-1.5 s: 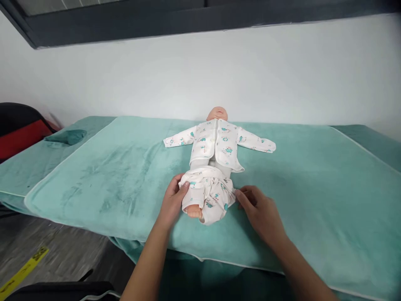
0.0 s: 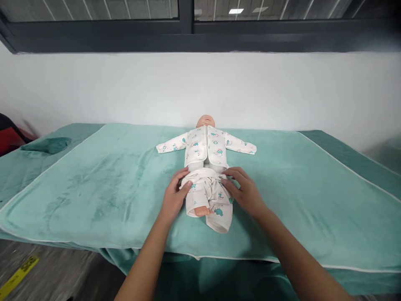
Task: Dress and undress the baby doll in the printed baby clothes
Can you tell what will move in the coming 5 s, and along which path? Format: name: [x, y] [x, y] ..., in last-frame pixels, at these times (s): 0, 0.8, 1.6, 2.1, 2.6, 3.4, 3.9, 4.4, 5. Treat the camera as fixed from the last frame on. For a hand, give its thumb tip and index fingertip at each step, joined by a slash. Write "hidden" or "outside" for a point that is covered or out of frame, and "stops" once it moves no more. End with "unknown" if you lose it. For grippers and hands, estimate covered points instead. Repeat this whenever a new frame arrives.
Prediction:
white printed baby pants: [208, 194] [209, 195] [210, 195] [210, 189] [212, 192] [208, 190] stops
right hand: [225, 180]/[223, 175] [253, 163]/[254, 165] [221, 180]/[226, 180] [222, 159]/[221, 161] [220, 157]/[222, 153] [226, 164]/[218, 154] [226, 156]/[222, 150] [221, 142]/[222, 148] [219, 154]/[215, 151]

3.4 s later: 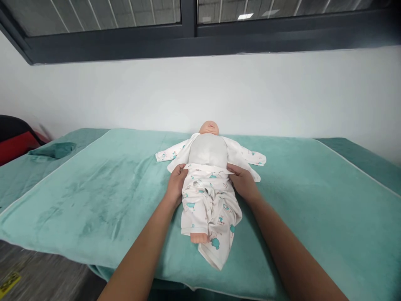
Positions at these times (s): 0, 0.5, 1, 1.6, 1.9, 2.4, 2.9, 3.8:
white printed baby pants: [210, 205] [213, 203] [210, 200] [211, 203] [210, 203] [210, 203] [210, 200] [213, 196]
left hand: [190, 171]/[191, 170] [193, 166]/[190, 169] [190, 153]/[188, 156] [192, 161]/[191, 160] [191, 159]/[192, 156] [189, 156]/[190, 154] [191, 150]/[193, 150] [192, 141]/[192, 146]
right hand: [230, 178]/[221, 166] [230, 169]/[226, 162] [225, 152]/[227, 159] [222, 166]/[218, 161] unknown

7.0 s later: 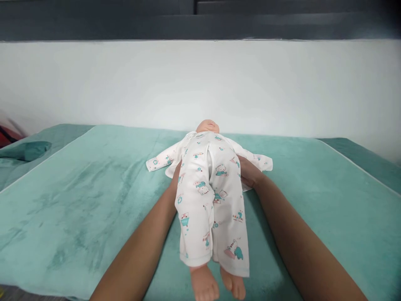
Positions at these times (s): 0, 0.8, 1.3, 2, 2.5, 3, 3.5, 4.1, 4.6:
white printed baby pants: [212, 201] [214, 198] [215, 197] [214, 198] [212, 216] [215, 218] [217, 225] [221, 215] [227, 232]
baby doll: [210, 161] [210, 160] [211, 159] [210, 163] [209, 172] stops

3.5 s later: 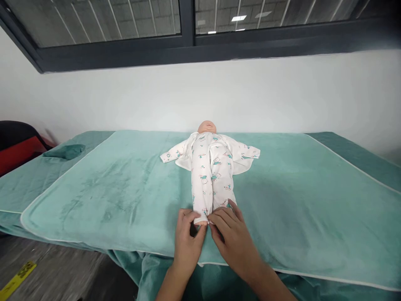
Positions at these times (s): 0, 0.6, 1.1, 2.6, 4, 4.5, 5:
white printed baby pants: [212, 177] [213, 173] [214, 177] [213, 190] stops
white printed baby shirt: [211, 149] [211, 149] [211, 149] [211, 149] [204, 152] [200, 155] [195, 158]
left hand: [202, 222]/[201, 218] [229, 221]/[228, 207] [222, 218]/[224, 220] [189, 181]/[192, 184] [174, 165]/[173, 162] [169, 164]/[168, 160] [169, 165]/[166, 160]
right hand: [216, 225]/[207, 224] [233, 215]/[229, 212] [241, 231]/[238, 232] [234, 186]/[229, 188] [220, 147]/[224, 151] [195, 138]/[196, 140] [188, 144]/[192, 141]

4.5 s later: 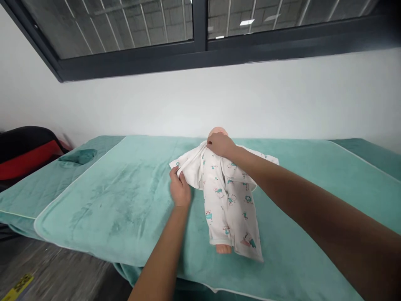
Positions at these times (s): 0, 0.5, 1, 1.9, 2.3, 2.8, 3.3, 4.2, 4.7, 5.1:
white printed baby shirt: [212, 162] [205, 165] [212, 162] [218, 159] [224, 157] [222, 162] stops
left hand: [181, 173]/[178, 168] [180, 174]/[177, 168] [185, 176]/[185, 169] [208, 178]/[215, 173] [225, 171]/[227, 176] [218, 140]/[221, 143] [218, 135]/[221, 136] [222, 140]/[221, 137] [217, 141]/[220, 142] [213, 141]/[219, 141]
right hand: [208, 145]/[208, 147] [199, 150]/[203, 148] [204, 148]/[205, 146] [222, 146]/[215, 147] [231, 142]/[228, 144] [223, 142]/[226, 146] [223, 136]/[221, 138] [220, 144]/[216, 137] [224, 140]/[221, 138] [225, 140]/[221, 139]

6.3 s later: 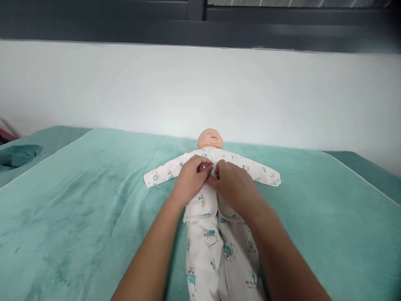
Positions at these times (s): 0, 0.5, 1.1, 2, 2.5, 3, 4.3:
left hand: [209, 166]/[212, 167] [216, 165]/[217, 167] [216, 166]/[216, 167] [213, 174]/[212, 165] [211, 170]/[212, 166] stops
right hand: [213, 174]/[219, 178] [223, 171]/[219, 170] [219, 172]/[217, 169] [221, 176]/[216, 167] [223, 173]/[217, 167] stops

